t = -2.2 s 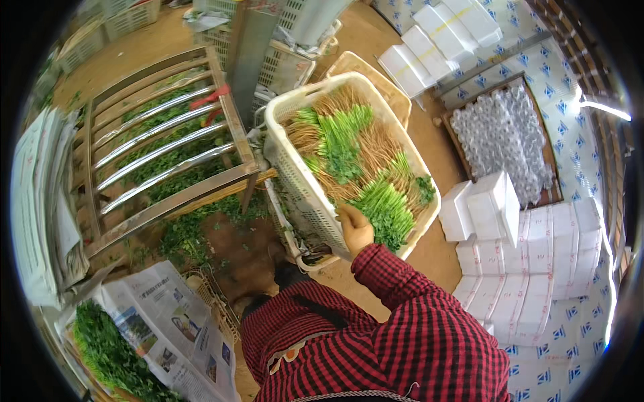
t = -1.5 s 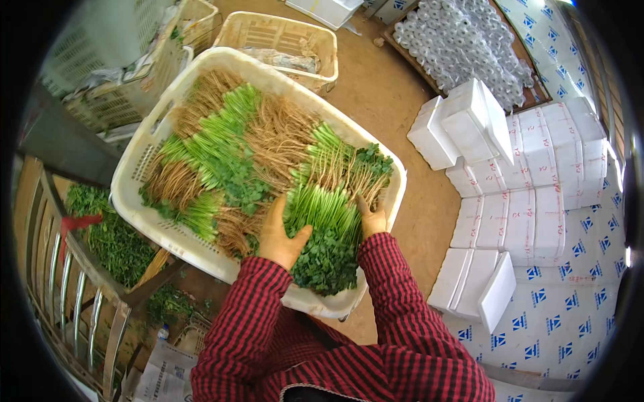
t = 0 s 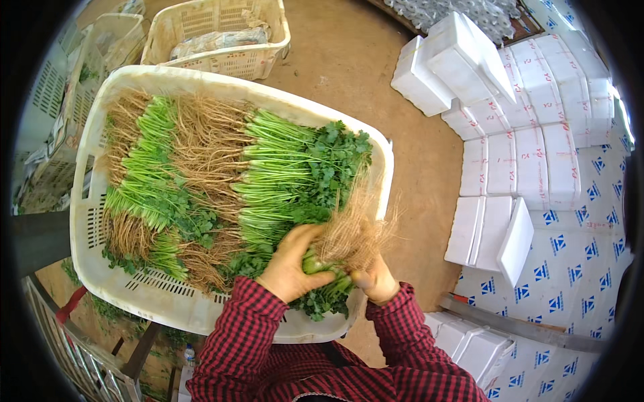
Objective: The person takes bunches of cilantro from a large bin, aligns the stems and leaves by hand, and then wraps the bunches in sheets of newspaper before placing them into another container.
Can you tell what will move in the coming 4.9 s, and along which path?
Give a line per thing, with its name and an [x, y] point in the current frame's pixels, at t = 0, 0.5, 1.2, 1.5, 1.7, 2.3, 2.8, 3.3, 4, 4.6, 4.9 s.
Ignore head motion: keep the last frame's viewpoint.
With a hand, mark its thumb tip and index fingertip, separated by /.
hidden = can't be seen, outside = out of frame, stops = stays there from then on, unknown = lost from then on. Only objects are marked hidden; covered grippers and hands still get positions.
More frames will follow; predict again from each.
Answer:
bunch of cilantro with roots: [327, 263] [345, 266] [307, 298] [296, 314] [298, 336] outside hidden outside outside outside [115, 397]
left hand: [332, 277]/[323, 225] [351, 275]/[342, 229] [263, 193]/[284, 186] [273, 232]/[261, 207] [313, 299]/[319, 271] unknown
right hand: [354, 277]/[355, 218] [368, 247]/[364, 183] [340, 326]/[336, 315] [328, 327]/[327, 324] [313, 351]/[311, 347] outside unknown

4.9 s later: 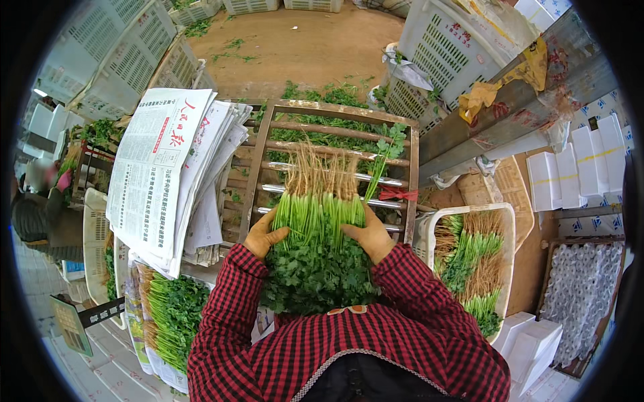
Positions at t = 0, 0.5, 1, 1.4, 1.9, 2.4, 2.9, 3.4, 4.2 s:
bunch of cilantro with roots: [319, 228] [331, 225] [312, 219] [298, 221] [292, 226] [276, 224] [273, 219] [259, 216] [275, 208]
thick leafy green stalk: [383, 158] [383, 158] [374, 160] [366, 146] stops
left hand: [285, 229]/[277, 206] [327, 247]/[323, 209] [353, 269]/[361, 240] [332, 277]/[334, 248] [300, 265]/[266, 225] [277, 248]/[266, 226] [286, 246]/[263, 224] [294, 252]/[265, 227] [303, 236]/[291, 206]
right hand: [341, 225]/[360, 200] [375, 184]/[394, 165] [365, 157]/[384, 135] [342, 192]/[351, 162] [307, 238]/[311, 219] [295, 224]/[292, 208] [298, 224]/[310, 223] [338, 152]/[334, 162] [312, 200]/[329, 202]

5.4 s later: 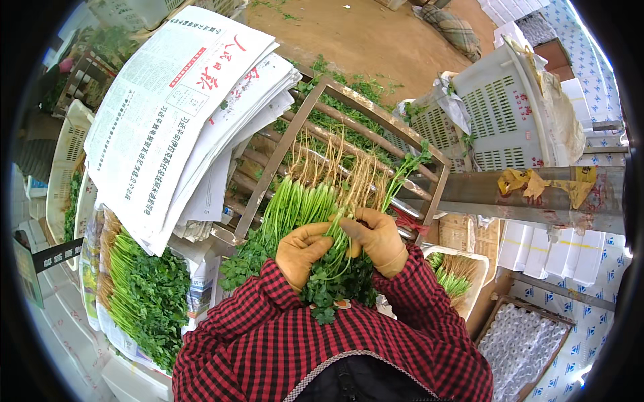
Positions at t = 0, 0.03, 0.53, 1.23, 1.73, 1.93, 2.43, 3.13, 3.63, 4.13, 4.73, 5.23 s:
bunch of cilantro with roots: [307, 213] [307, 213] [307, 213] [307, 213] [322, 225] [318, 224] [317, 222] [314, 226] [309, 226] [310, 228] [304, 234] [303, 236]
single cilantro plant with root: [334, 246] [334, 246] [335, 236] [224, 262] hidden hidden hidden hidden hidden hidden hidden hidden
left hand: [327, 242]/[327, 223] [325, 241]/[325, 224] [324, 234]/[324, 217] [187, 234]/[203, 221] [293, 216]/[276, 188] [279, 211]/[263, 188] [309, 225]/[273, 181] [285, 211]/[268, 180] [275, 208]/[263, 181] [272, 203]/[261, 181] stops
right hand: [343, 221]/[341, 224] [343, 221]/[341, 225] [342, 220]/[343, 232] [369, 266]/[375, 274] [344, 195]/[352, 181] [362, 171]/[362, 174] [330, 185]/[339, 183] [320, 196]/[321, 166] [316, 200]/[316, 181] [326, 194]/[331, 193] [292, 220]/[292, 210] [298, 221]/[309, 212]

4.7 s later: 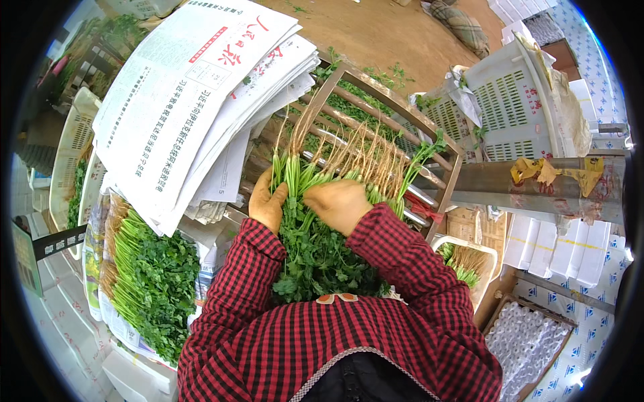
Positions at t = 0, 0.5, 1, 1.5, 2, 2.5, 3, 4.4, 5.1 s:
bunch of cilantro with roots: [322, 216] [322, 219] [323, 213] [322, 215] [322, 216] [327, 212] [342, 208] [347, 208] [357, 204]
left hand: [286, 184]/[278, 165] [285, 186]/[278, 165] [286, 188]/[278, 167] [285, 188]/[279, 165] [285, 188]/[278, 168] [298, 193]/[285, 167] [296, 192]/[280, 164] [346, 222]/[326, 189] [355, 207]/[324, 194]
right hand: [309, 203]/[309, 193] [314, 205]/[325, 196] [357, 156]/[354, 165] [329, 190]/[336, 179] [299, 211]/[306, 214] [333, 160]/[327, 171] [421, 197]/[420, 190] [364, 233]/[394, 189] [367, 206]/[372, 182]

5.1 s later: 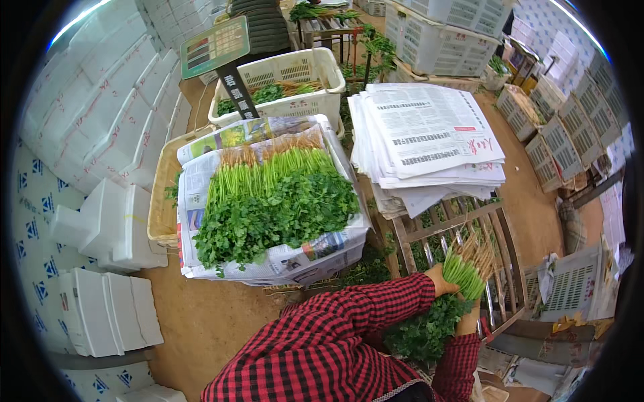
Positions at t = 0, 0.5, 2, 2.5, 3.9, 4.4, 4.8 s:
bunch of cilantro with roots: [450, 291] [215, 215] [239, 201] [231, 197] [223, 192] stops
left hand: [455, 287]/[439, 268] [201, 216]/[200, 202] [233, 219]/[229, 198] [209, 216]/[209, 194] [286, 191]/[290, 174] [309, 176]/[317, 158] [328, 188]/[336, 176]
right hand: [458, 295]/[468, 285] [200, 221]/[238, 181] [255, 221]/[254, 196] [292, 193]/[303, 172] [343, 161]/[349, 162] [351, 173]/[354, 173] [348, 162]/[350, 161]

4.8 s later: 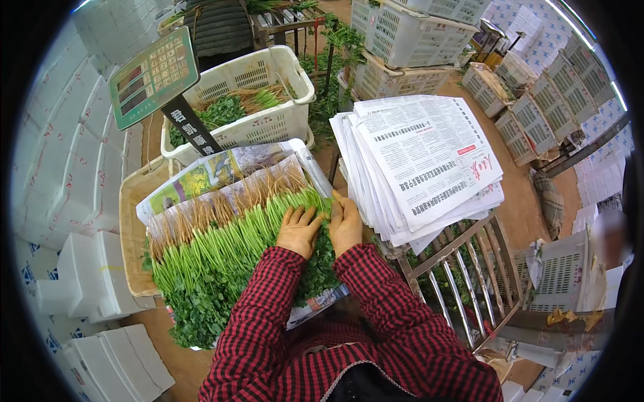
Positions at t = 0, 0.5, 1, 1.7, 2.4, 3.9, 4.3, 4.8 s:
yellowed cilantro sprig: [326, 207] [429, 253] hidden hidden hidden hidden hidden hidden
newspaper sheet with red masthead: [433, 156] [433, 156] [434, 156] [436, 142] [455, 252] [317, 306] [303, 309] [262, 300]
left hand: [313, 230]/[320, 215] [313, 232]/[326, 213] [311, 228]/[323, 214] [294, 314]/[301, 294] [403, 305]/[405, 261] [268, 265]/[260, 212] [238, 294]/[252, 267] [169, 248]/[169, 258]
right hand: [334, 202]/[335, 199] [477, 232]/[462, 239] [415, 189]/[423, 177] [446, 181]/[445, 177] [406, 315]/[407, 308] [263, 386]/[269, 382] [239, 385]/[234, 377] [362, 334]/[423, 305]

